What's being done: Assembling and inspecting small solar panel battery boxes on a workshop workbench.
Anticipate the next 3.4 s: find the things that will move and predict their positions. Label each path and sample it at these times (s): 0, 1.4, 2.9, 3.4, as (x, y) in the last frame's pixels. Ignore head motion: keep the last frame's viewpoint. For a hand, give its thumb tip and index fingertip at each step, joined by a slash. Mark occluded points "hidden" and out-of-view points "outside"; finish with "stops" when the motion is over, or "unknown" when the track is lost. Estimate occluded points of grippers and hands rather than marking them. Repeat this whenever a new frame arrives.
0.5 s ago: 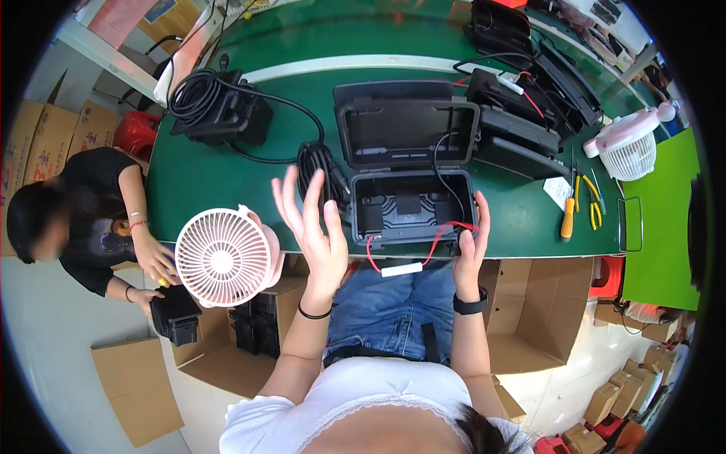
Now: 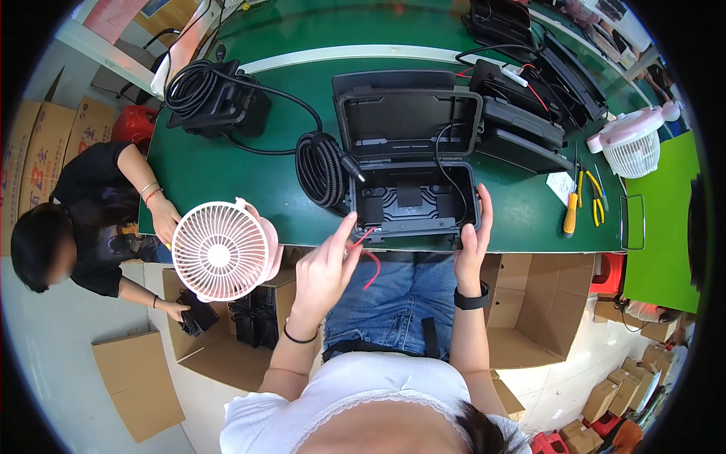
black battery box with hinged lid: (410, 170) (410, 167) (395, 187) (396, 184)
coiled black cable: (323, 170) (282, 163) (262, 182) (262, 182)
red wire with white fuse holder: (368, 252) (386, 171) (374, 210) hidden
left hand: (358, 248)/(348, 218) (376, 212)/(364, 183) (373, 255)/(371, 228) (375, 225)/(346, 189)
right hand: (467, 224)/(482, 185) (465, 220)/(477, 183) (471, 175)/(457, 150) (458, 206)/(451, 184)

